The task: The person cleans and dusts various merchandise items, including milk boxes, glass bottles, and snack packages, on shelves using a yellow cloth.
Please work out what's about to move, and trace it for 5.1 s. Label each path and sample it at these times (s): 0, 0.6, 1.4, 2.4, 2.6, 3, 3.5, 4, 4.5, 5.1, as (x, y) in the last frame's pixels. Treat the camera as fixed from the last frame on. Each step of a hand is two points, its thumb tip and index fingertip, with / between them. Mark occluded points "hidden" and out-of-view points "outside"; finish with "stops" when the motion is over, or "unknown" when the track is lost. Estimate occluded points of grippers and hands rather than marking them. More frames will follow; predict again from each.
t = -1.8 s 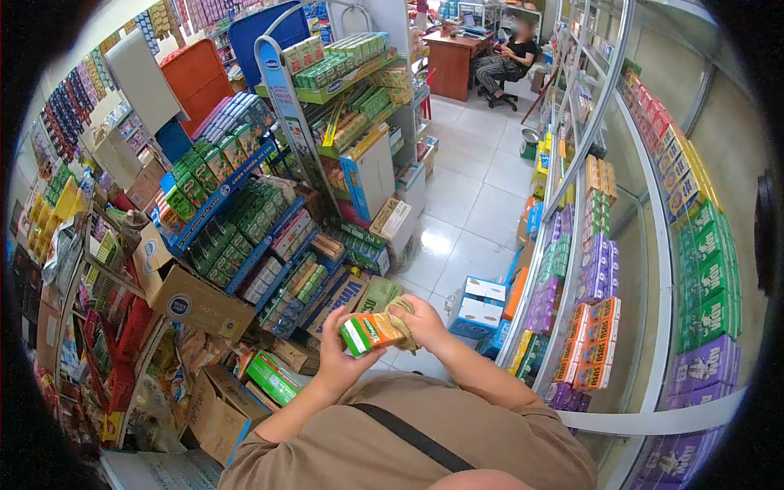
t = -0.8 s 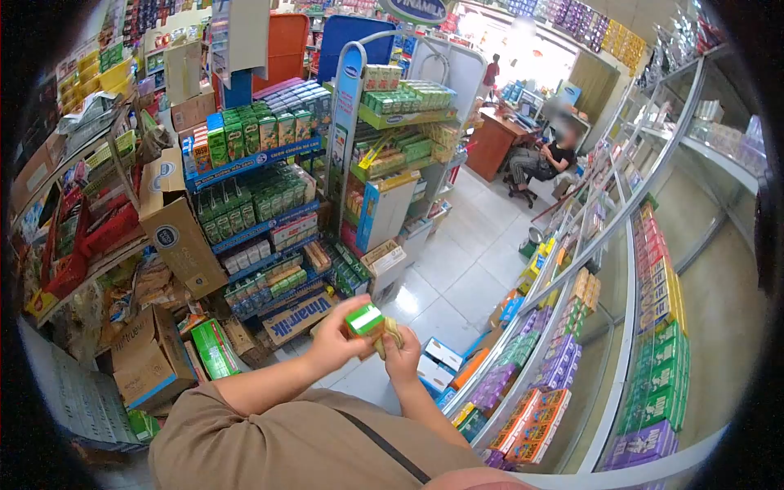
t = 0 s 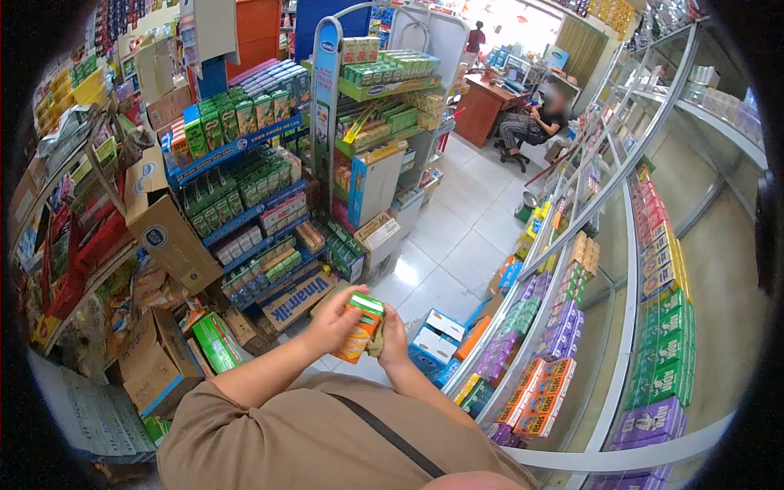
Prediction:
yellow cloth: (377, 339) (377, 330) (400, 299) (338, 266) (331, 265) (341, 278) (364, 302) (369, 320) (388, 334) (354, 263)
orange and green milk carton pack: (359, 327) (318, 268) (156, 155) (165, 149) stops
green Milo carton pack: (212, 127) (212, 127) (212, 127) (212, 127) (212, 127) (212, 127) (212, 127) (212, 127) (229, 103) (341, 271)
left hand: (361, 311)/(366, 290) (321, 282)/(310, 256) (150, 149)/(137, 156) (166, 128)/(155, 129) (167, 131)/(156, 133) (171, 133)/(160, 135) (207, 138)/(202, 116) (237, 111)/(232, 109) (230, 112)/(232, 95) (347, 270)/(349, 265)
right hand: (394, 312)/(370, 302) (401, 315)/(381, 315) (426, 277)/(409, 284) (355, 241)/(345, 249) (348, 241)/(337, 249) (357, 254)/(347, 263) (379, 282)/(369, 286) (379, 308)/(376, 306) (400, 318)/(396, 318) (342, 296)/(353, 268)

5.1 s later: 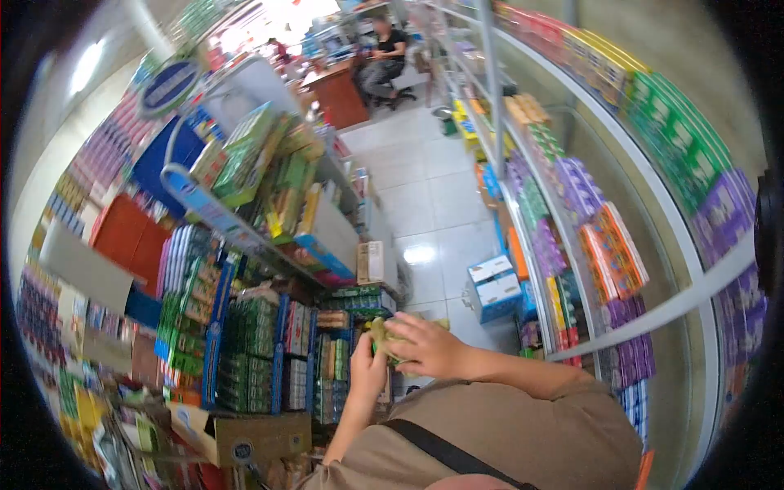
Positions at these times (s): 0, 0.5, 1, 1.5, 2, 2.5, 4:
yellow cloth: (381, 336) (411, 328) (419, 342) (428, 307) (440, 303) (438, 348) (416, 326)
green Milo carton pack: (379, 344) (407, 346) (414, 362) (432, 344) (436, 353) (447, 375) (421, 358)
left hand: (381, 342)/(379, 335) (408, 352)/(402, 345) (416, 366)/(405, 363) (449, 364)/(425, 363) (456, 371)/(417, 355) (449, 381)/(415, 353) (435, 352)/(389, 338)
right hand: (400, 364)/(384, 341) (417, 351)/(414, 326) (429, 361)/(419, 336) (439, 294)/(422, 294) (432, 299)/(432, 295) (452, 379)/(418, 332) (434, 361)/(413, 326)

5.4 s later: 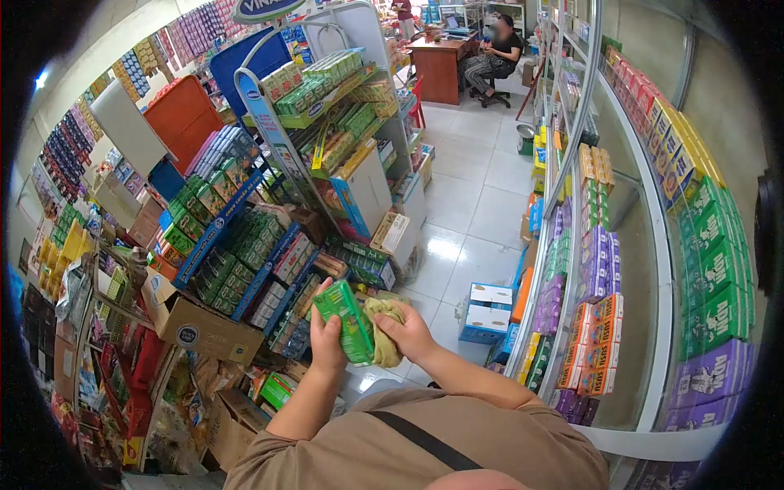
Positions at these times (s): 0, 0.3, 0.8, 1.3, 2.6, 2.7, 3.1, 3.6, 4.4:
yellow cloth: (386, 328) (392, 304) (391, 309) (401, 322) (376, 292) (377, 289) (389, 296) (427, 305) (394, 272)
green Milo carton pack: (345, 322) (358, 328) (301, 291) (198, 221) (187, 228) stops
green and cream milk carton pack: (209, 200) (209, 200) (209, 200) (209, 200) (209, 200) (209, 200) (220, 185) (219, 164) (384, 285)
left hand: (338, 316)/(327, 282) (356, 327)/(329, 298) (282, 293)/(267, 284) (194, 226)/(175, 224) (211, 197)/(199, 181) (215, 191)/(204, 174) (218, 186)/(210, 174) (221, 172)/(211, 153) (388, 280)/(391, 262)
right hand: (376, 315)/(369, 306) (396, 294)/(395, 278) (392, 298)/(390, 283) (399, 313)/(399, 304) (378, 278)/(381, 277) (378, 276)/(382, 272) (392, 284)/(397, 281) (428, 295)/(432, 289) (389, 302)/(384, 266)

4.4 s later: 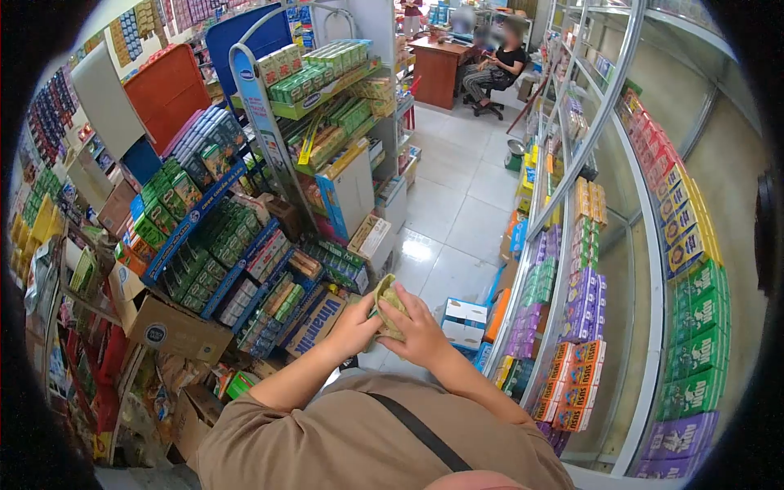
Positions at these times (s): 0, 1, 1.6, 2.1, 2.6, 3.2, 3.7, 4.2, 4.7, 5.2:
yellow cloth: (391, 307) (425, 297) (398, 323) (404, 308) (416, 295) (445, 284) (408, 288) (383, 305) (423, 293) (424, 300)
green and cream milk carton pack: (375, 314) (402, 312) (405, 326) (384, 305) (387, 281) (397, 313) (386, 293) (363, 277) (400, 292) (392, 290)
left hand: (382, 314)/(385, 291) (406, 338)/(393, 303) (396, 334)/(411, 304) (386, 289)/(413, 285) (398, 288)/(400, 278) (402, 310)/(406, 302) (385, 293)/(393, 284) (360, 280)/(374, 270) (396, 300)/(401, 279) (400, 306)/(394, 282)
right hand: (382, 337)/(382, 302) (427, 294)/(426, 286) (418, 294)/(391, 295) (402, 313)/(406, 286) (411, 310)/(425, 276) (451, 288)/(461, 264) (410, 303)/(416, 274) (386, 325)/(381, 299) (414, 309)/(428, 279) (395, 329)/(429, 282)

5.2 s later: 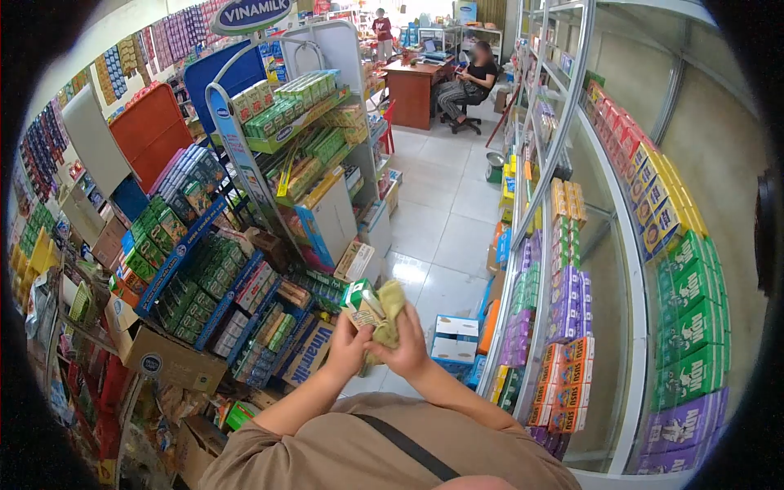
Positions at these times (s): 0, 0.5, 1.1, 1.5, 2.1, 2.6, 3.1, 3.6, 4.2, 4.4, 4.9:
yellow cloth: (388, 312) (387, 319) (369, 307) (378, 340) (400, 309) (373, 317) (409, 316) (387, 305) (408, 304) stops
green and cream milk carton pack: (364, 307) (358, 318) (353, 317) (364, 330) (377, 331) (351, 310) (375, 333) (362, 316) (380, 327) (379, 320) (381, 326)
left hand: (368, 321)/(361, 299) (347, 324)/(340, 282) (360, 321)/(356, 299) (367, 328)/(365, 309) (376, 330)/(369, 306) (351, 309)/(350, 293) (383, 343)/(376, 309) (366, 316)/(348, 305) (376, 327)/(361, 315) (379, 332)/(359, 311) (376, 343)/(373, 318)
right hand: (363, 342)/(391, 295) (381, 330)/(377, 310) (362, 344)/(373, 296) (363, 340)/(375, 311) (400, 317)/(406, 293) (386, 334)/(374, 304) (408, 311)/(410, 297) (383, 314)/(394, 291) (409, 299)/(409, 292) (420, 295)/(409, 292) (405, 301)/(413, 298)

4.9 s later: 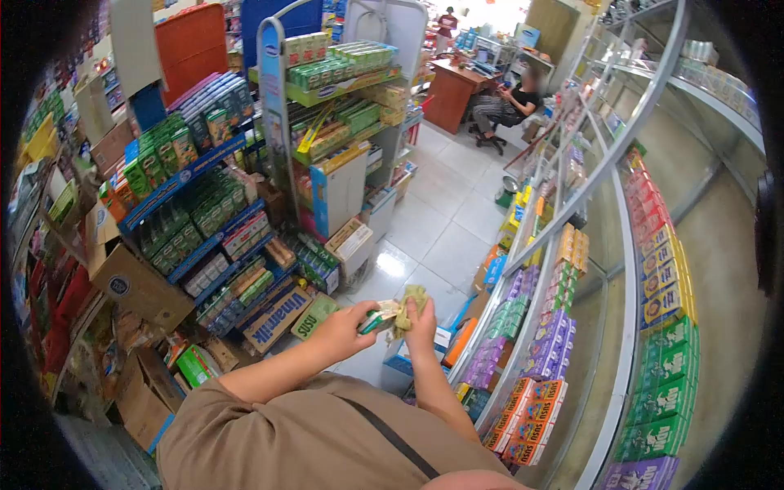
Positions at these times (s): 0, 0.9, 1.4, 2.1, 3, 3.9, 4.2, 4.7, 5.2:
yellow cloth: (410, 307) (426, 324) (432, 346) (424, 351) (404, 340) (392, 318) (424, 310) (434, 313) hidden
green and cream milk carton pack: (380, 317) (212, 151) (198, 129) (186, 145) stops
green and cream milk carton pack: (184, 146) (184, 146) (184, 146) (211, 118) (305, 176) (375, 318) (403, 324) (406, 314) (399, 308)
left hand: (372, 333)/(375, 307) (209, 165)/(201, 145) (192, 126)/(193, 106) (218, 121)/(213, 105) (299, 169)/(302, 153) (387, 330)/(377, 305) (390, 343)/(398, 295) (401, 327)/(398, 298) (386, 307)/(396, 303)
right hand: (409, 298)/(415, 296) (435, 313)/(433, 312) (447, 333)/(439, 331) (437, 340)/(432, 338) (409, 341)/(418, 331) (388, 320)/(398, 300) (416, 310)/(423, 296) (427, 309)/(434, 294) (402, 318)/(413, 302)

